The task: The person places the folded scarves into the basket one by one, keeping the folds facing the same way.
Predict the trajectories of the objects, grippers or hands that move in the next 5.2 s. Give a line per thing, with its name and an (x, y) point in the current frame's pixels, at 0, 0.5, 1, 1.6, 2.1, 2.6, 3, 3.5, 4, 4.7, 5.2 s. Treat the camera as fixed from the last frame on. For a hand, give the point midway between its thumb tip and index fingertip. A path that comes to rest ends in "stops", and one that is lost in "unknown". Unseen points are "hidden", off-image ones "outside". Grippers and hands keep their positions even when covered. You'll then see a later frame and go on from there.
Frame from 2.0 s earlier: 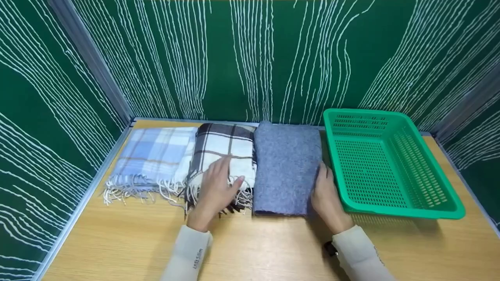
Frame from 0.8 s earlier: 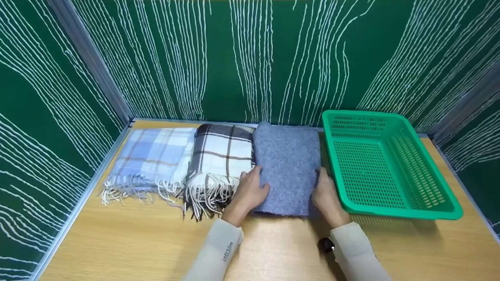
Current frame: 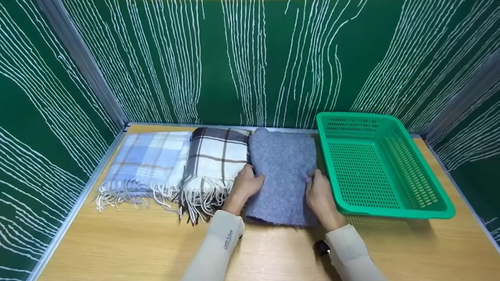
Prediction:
gray wool scarf: (282, 176) (281, 180) (281, 185) (284, 186) (291, 180) (302, 171) (314, 162) (335, 159) (361, 161) (380, 162) (386, 166)
left hand: (268, 171) (269, 172) (268, 175) (264, 168) (269, 159) (279, 149) (286, 139) (308, 135) (330, 140) (351, 143) (357, 145)
right hand: (320, 177) (318, 181) (317, 180) (328, 175) (339, 166) (355, 155) (370, 146) (395, 142) (419, 144) (441, 145) (446, 150)

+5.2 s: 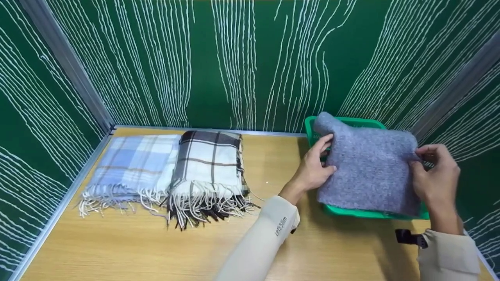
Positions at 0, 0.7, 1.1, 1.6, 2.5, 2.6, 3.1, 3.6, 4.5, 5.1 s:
gray wool scarf: (371, 168) (358, 172) stops
left hand: (344, 148) (343, 165) (321, 163) (294, 161) (251, 161) (248, 161) (232, 161) (213, 160) (191, 169) (192, 170)
right hand: (426, 153) (402, 167) (390, 165) (370, 162) (338, 164) (334, 165) (313, 172) (296, 177) (280, 178) (271, 175)

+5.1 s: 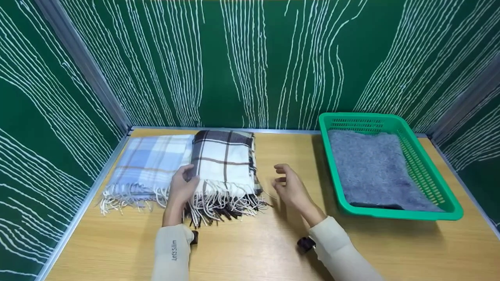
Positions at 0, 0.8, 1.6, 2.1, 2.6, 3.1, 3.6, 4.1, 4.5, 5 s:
brown and white plaid scarf: (223, 170) (225, 171) (228, 175) (233, 178) (234, 179) (235, 181) (238, 185) (239, 186) (241, 187) (243, 186)
left hand: (205, 169) (205, 172) (209, 177) (212, 180) (213, 180) (217, 183) (220, 180) (221, 181) (223, 181) (225, 179)
right hand: (284, 174) (277, 172) (277, 168) (277, 169) (272, 174) (270, 177) (272, 179) (273, 180) (274, 181) (276, 179)

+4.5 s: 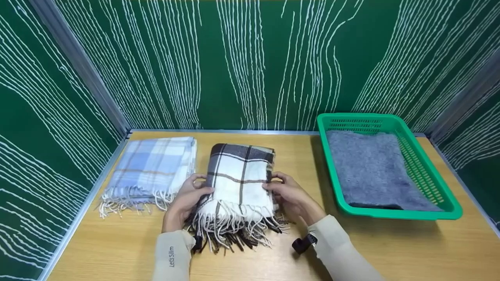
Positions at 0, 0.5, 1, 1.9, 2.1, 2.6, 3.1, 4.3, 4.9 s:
brown and white plaid scarf: (240, 189) (242, 188) (244, 186) (251, 180) (253, 178) (258, 175) (264, 172) (286, 167) (299, 165)
left hand: (222, 183) (224, 181) (227, 179) (232, 174) (234, 172) (238, 169) (244, 167) (264, 162) (275, 159)
right hand: (273, 182) (275, 180) (279, 178) (287, 173) (289, 170) (295, 168) (302, 165) (326, 160) (340, 158)

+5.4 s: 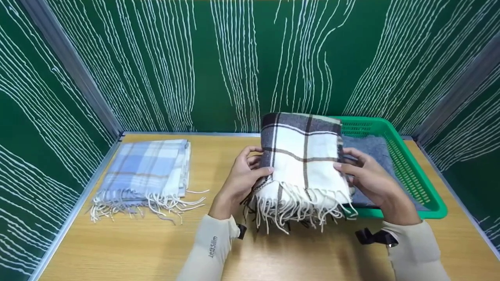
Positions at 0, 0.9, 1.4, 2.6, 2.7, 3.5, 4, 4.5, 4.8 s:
brown and white plaid scarf: (302, 164) (319, 162) (330, 162) (354, 162) (356, 162) (374, 161) (379, 154) (364, 168) (363, 168)
left hand: (278, 158) (295, 157) (305, 156) (329, 158) (330, 158) (348, 164) (354, 160) (355, 172) (355, 175)
right hand: (343, 157) (362, 156) (375, 155) (403, 154) (405, 154) (423, 153) (426, 145) (400, 160) (398, 163)

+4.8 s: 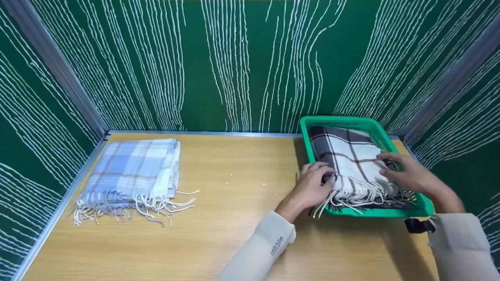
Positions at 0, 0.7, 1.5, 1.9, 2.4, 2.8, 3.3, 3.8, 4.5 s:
left hand: (345, 175) (306, 169) (276, 168) (260, 167) (249, 169) (238, 169) (220, 169) (201, 170) (177, 171)
right hand: (387, 162) (367, 156) (336, 162) (318, 166) (302, 175) (289, 182) (276, 188) (265, 193) (255, 196)

